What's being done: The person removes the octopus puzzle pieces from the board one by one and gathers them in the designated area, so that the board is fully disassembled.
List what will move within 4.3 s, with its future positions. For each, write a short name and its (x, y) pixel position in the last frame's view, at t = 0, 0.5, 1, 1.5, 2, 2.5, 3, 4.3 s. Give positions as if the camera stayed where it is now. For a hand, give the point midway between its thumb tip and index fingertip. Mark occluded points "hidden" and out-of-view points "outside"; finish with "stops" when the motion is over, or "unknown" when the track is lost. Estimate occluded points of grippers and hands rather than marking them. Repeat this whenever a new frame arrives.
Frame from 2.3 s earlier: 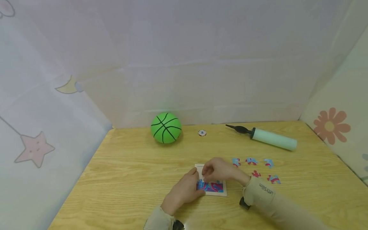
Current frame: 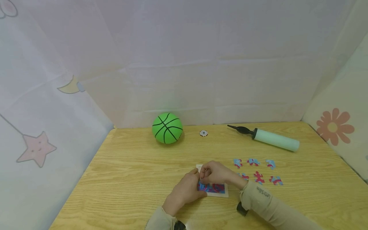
blue and purple corner puzzle piece: (204, 187) (208, 184) (223, 184) (239, 189) (246, 193) (248, 193) (247, 193) (243, 191)
right hand: (197, 181) (204, 177) (219, 177) (233, 181) (239, 186) (239, 186) (239, 186) (203, 182)

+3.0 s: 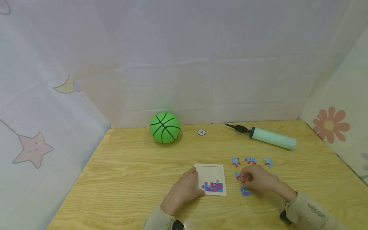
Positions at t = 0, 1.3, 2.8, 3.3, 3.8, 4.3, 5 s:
right hand: (237, 185) (201, 181) (202, 186) stops

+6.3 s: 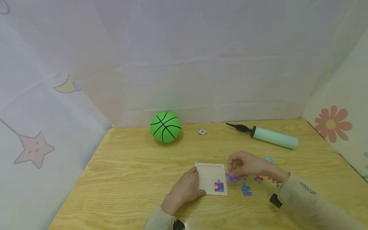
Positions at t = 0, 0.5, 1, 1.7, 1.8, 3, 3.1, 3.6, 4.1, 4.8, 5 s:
blue and magenta edge puzzle piece: (233, 178) (256, 185) (266, 192) (266, 193) (267, 193) (262, 192) stops
right hand: (225, 174) (247, 180) (258, 188) (258, 189) (258, 189) (213, 174) (212, 175) (212, 178) stops

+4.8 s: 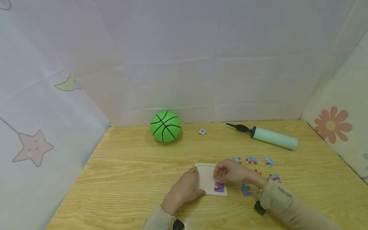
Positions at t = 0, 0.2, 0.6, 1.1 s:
magenta and blue corner puzzle piece: (219, 187) (222, 185) (234, 181) (258, 184)
right hand: (212, 180) (215, 178) (227, 173) (248, 174)

